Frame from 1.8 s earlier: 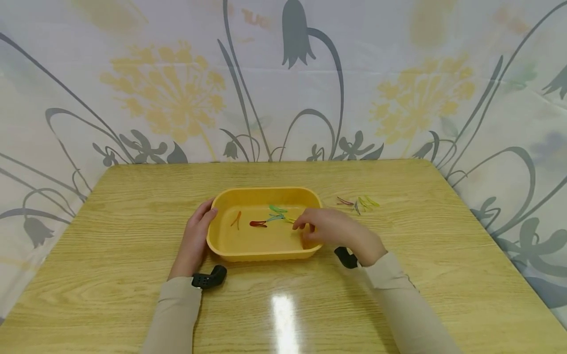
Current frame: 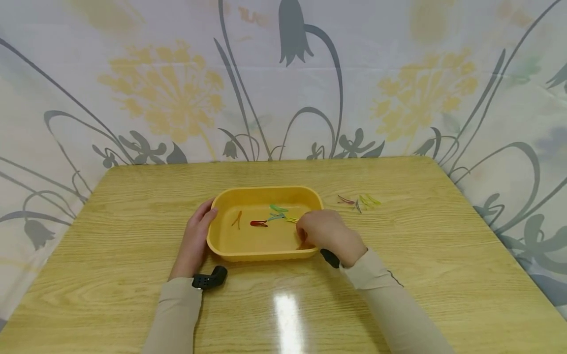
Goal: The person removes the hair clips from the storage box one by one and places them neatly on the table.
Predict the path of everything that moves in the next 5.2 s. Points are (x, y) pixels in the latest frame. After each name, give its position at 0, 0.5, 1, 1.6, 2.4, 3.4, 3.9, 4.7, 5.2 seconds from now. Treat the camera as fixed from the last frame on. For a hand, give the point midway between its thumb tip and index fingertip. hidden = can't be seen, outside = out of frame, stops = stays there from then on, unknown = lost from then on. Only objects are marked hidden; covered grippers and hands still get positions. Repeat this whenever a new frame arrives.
orange hair clip: hidden (297, 244) (296, 239) (296, 228) (302, 210) (319, 198) (327, 191) (340, 191) (348, 191)
right hand: (306, 243) (308, 239) (304, 237) (304, 227) (310, 209) (325, 197) (334, 190) (347, 191) (356, 190)

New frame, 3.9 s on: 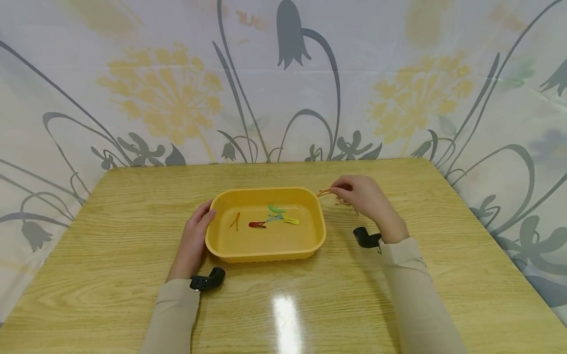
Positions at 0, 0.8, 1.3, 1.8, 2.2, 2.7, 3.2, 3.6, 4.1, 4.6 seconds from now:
orange hair clip: (324, 193) (338, 192) (345, 192) (347, 193) (348, 195) (350, 197) stops
right hand: (332, 191) (344, 193) (354, 192) (357, 194) (357, 195) (357, 197) (358, 197) (358, 195) (355, 198) (353, 192)

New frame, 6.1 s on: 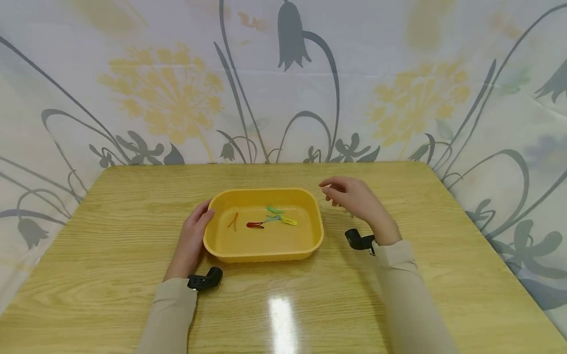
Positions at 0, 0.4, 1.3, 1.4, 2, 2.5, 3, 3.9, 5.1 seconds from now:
right hand: (322, 188) (314, 181) (286, 181) (283, 181) (266, 192) (259, 202) (258, 211) (259, 221) (263, 220)

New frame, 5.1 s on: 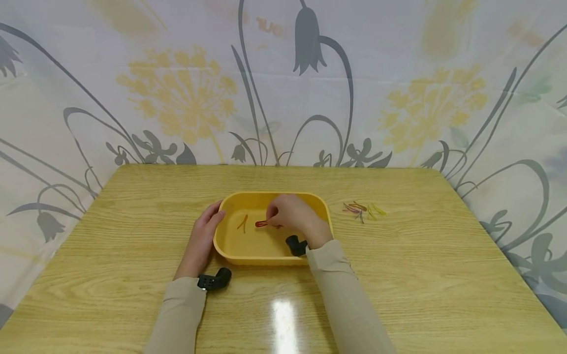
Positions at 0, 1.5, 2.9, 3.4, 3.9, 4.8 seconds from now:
red hair clip: (262, 223) (269, 194) (310, 188) (322, 189) (330, 189) (340, 194)
right hand: (273, 223) (277, 196) (315, 192) (326, 193) (334, 192) (344, 197)

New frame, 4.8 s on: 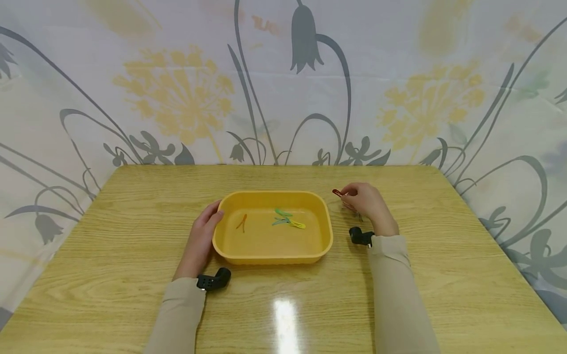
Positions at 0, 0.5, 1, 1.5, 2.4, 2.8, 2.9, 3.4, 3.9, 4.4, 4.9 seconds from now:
red hair clip: (338, 193) (344, 195) (345, 198) (343, 202) stops
right hand: (343, 196) (347, 198) (348, 199) (347, 203) (344, 194) (337, 191) (336, 190) (330, 190) (326, 189) (318, 193) (307, 192)

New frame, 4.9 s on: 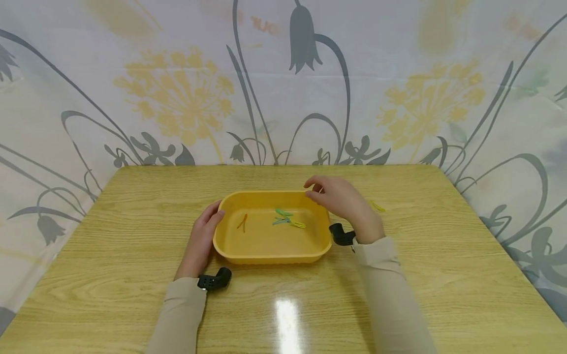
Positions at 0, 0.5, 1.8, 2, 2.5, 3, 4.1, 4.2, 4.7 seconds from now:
yellow hair clip: (298, 224) (298, 224) hidden hidden hidden hidden (281, 213) (280, 209) (282, 200)
right hand: (307, 192) (299, 190) (291, 215) (291, 218) (289, 223) (288, 229) (287, 217) (286, 214) (290, 202)

